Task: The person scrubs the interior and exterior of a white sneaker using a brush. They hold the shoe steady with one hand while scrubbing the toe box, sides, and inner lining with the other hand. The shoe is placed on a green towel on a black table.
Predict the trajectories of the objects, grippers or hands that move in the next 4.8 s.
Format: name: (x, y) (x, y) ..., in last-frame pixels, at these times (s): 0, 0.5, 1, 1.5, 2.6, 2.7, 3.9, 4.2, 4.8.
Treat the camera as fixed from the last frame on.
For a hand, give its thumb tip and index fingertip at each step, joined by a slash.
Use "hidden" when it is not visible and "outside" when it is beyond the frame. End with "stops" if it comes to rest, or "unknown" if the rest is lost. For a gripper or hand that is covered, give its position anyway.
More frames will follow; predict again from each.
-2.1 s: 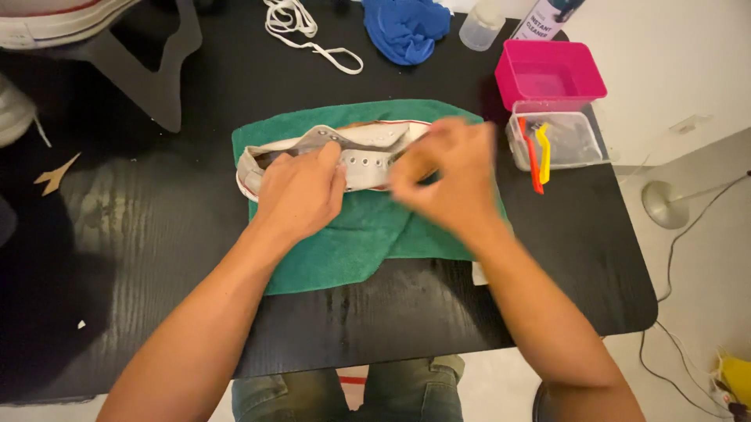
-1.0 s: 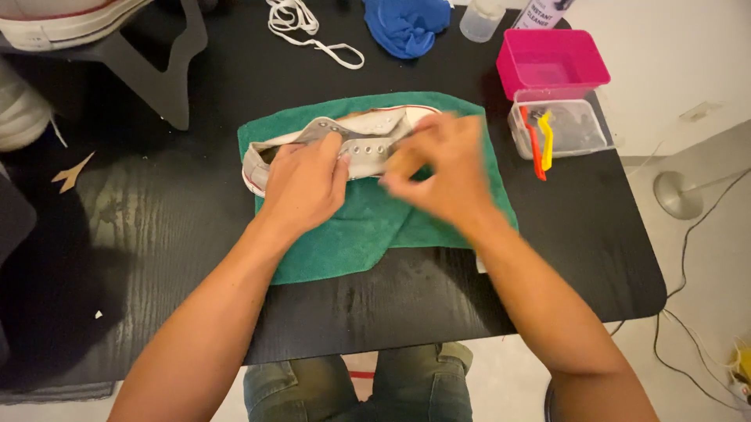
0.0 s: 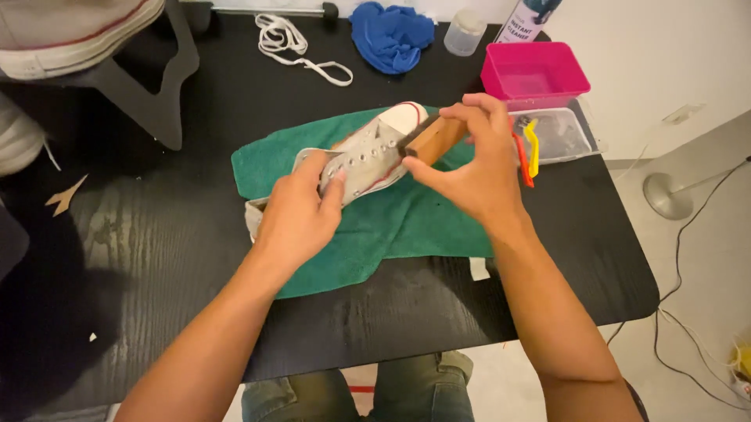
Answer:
wooden shoe brush: (432, 138) (379, 184) (412, 139) (376, 188) (407, 148) (413, 139) (354, 219) (391, 166) (354, 210)
left hand: (342, 180)/(331, 189) (343, 180)/(353, 170) (342, 178)/(360, 160) (339, 178)/(358, 163) (342, 186)/(363, 175) (342, 185)/(364, 175) (335, 174)/(356, 157) (335, 180)/(357, 165) (334, 174)/(354, 155)
right hand: (409, 164)/(445, 116) (365, 219)/(379, 162) (393, 170)/(420, 129) (368, 233)/(375, 178) (388, 183)/(412, 119) (390, 176)/(419, 112) (349, 272)/(345, 177) (373, 201)/(396, 135) (343, 254)/(350, 172)

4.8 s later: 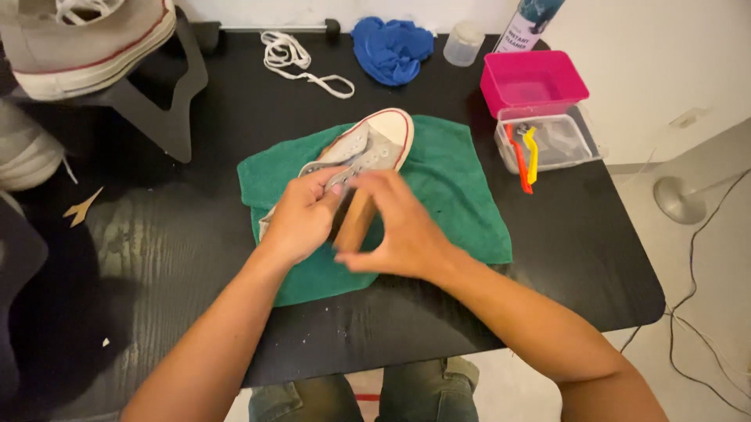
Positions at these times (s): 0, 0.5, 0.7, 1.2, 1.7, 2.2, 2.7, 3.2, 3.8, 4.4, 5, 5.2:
white unlaced sneaker: (343, 178) (341, 174) (340, 177) (341, 178) (341, 180) (341, 178) (339, 177) (341, 183) (338, 182) (333, 188) (329, 206) (335, 215)
wooden shoe brush: (353, 219) (358, 210) (369, 196) (371, 196) (376, 193) (379, 190) (388, 165) (391, 162) (348, 207) (411, 152) (403, 153) (411, 151)
left hand: (334, 184)/(353, 166) (334, 187)/(355, 169) (335, 190)/(357, 174) (333, 192)/(354, 175) (334, 188)/(356, 176) (332, 189)/(352, 176) (334, 186)/(353, 172) (321, 152)/(368, 177) (310, 141)/(364, 169) (324, 181)/(312, 190) (306, 172)/(303, 196) (322, 190)/(315, 213)
right hand: (343, 261)/(349, 183) (348, 255)/(358, 174) (362, 236)/(375, 162) (362, 225)/(376, 160) (366, 225)/(378, 159) (366, 222)/(384, 155) (372, 199)/(402, 135) (370, 196)/(419, 125) (339, 258)/(357, 164) (393, 193)/(433, 114) (380, 192)/(430, 109) (391, 190)/(437, 110)

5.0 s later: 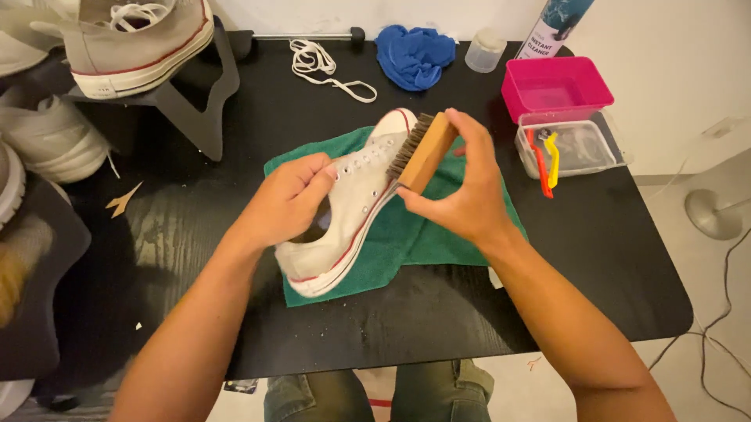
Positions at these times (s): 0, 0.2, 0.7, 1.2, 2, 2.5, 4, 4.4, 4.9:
wooden shoe brush: (424, 152) (432, 151) (415, 173) (422, 159) (412, 175) (423, 166) (409, 195) (403, 203) (419, 165)
left hand: (330, 169)/(326, 193) (345, 187)/(338, 208) (359, 201)/(353, 214) (362, 194)/(355, 216) (364, 185)/(357, 213) (366, 190)/(358, 216) (358, 197)/(349, 217) (356, 196)/(351, 214) (367, 193)/(357, 218)
right hand: (401, 190)/(451, 109) (411, 188)/(458, 111) (400, 202)/(425, 154) (404, 190)/(433, 148) (395, 207)/(416, 158) (404, 194)/(433, 149) (403, 229)/(410, 172) (400, 245)/(401, 166) (400, 211)/(438, 123)

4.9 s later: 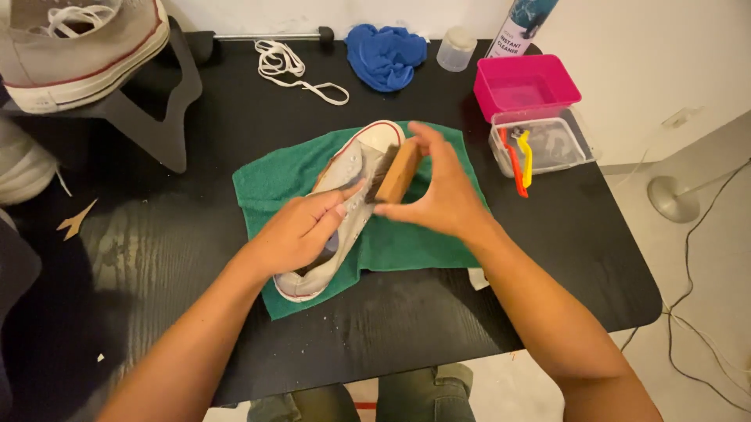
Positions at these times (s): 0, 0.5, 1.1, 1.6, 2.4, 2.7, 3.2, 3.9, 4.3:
wooden shoe brush: (395, 172) (370, 206) (379, 189) (386, 193) (376, 238) (406, 160) (404, 166) (368, 228) (394, 171)
right hand: (378, 220)/(413, 129) (361, 256)/(382, 154) (370, 242)/(395, 145) (372, 239)/(392, 153) (384, 297)/(362, 191) (389, 200)/(436, 113) (388, 204)/(420, 123) (367, 284)/(359, 187) (373, 218)/(408, 137)

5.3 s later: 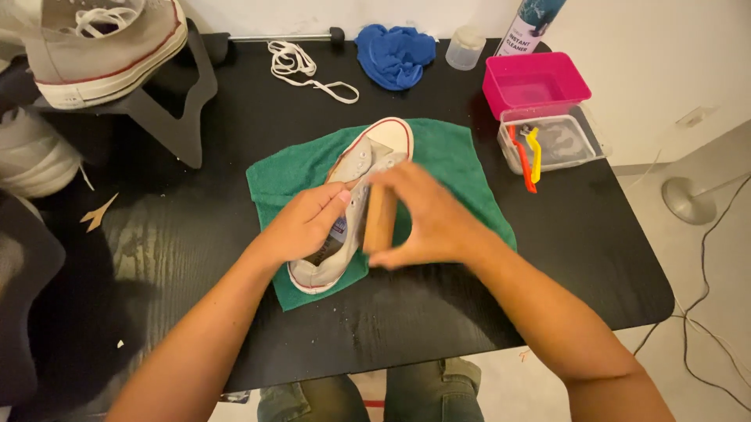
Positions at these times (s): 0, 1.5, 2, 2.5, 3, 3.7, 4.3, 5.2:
wooden shoe brush: (378, 218) (375, 202) (373, 216) (369, 227) (391, 183) (374, 226) (375, 233) (373, 232)
right hand: (373, 266)/(371, 181) (361, 245)/(380, 163) (367, 270)/(374, 172) (374, 274)/(383, 188) (380, 220)/(404, 156) (373, 273)/(374, 199) (370, 281)/(373, 203) (372, 283)/(372, 203)

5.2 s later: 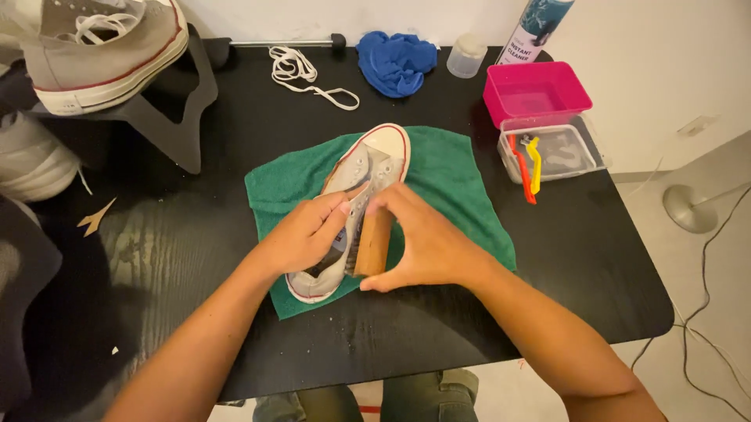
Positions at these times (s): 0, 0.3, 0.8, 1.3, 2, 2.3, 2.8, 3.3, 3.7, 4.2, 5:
white unlaced sneaker: (349, 213) (348, 211) (345, 212) (343, 219) (335, 226) (338, 226) (341, 224) (338, 225) (335, 227) (332, 227) (343, 221)
wooden shoe brush: (371, 243) (404, 164) (410, 154) (411, 161) (342, 176) (344, 164) (318, 218) (337, 170) (342, 187) (340, 185) (315, 220)
left hand: (343, 203)/(338, 233) (342, 207)/(339, 232) (343, 210)/(336, 234) (355, 221)/(341, 241) (380, 271)/(368, 229) (370, 271)/(376, 232) (369, 277)/(367, 238) (372, 275)/(372, 237) (376, 281)/(367, 240) (382, 282)/(364, 243) (369, 286)/(361, 252)
right hand: (369, 294)/(370, 213) (386, 203)/(420, 146) (393, 191)/(429, 144) (394, 198)/(430, 142) (330, 212)/(347, 144) (336, 185)/(348, 134) (307, 257)/(315, 197) (337, 189)/(348, 136) (336, 215)/(337, 151) (337, 213)/(335, 151) (302, 259)/(312, 191)

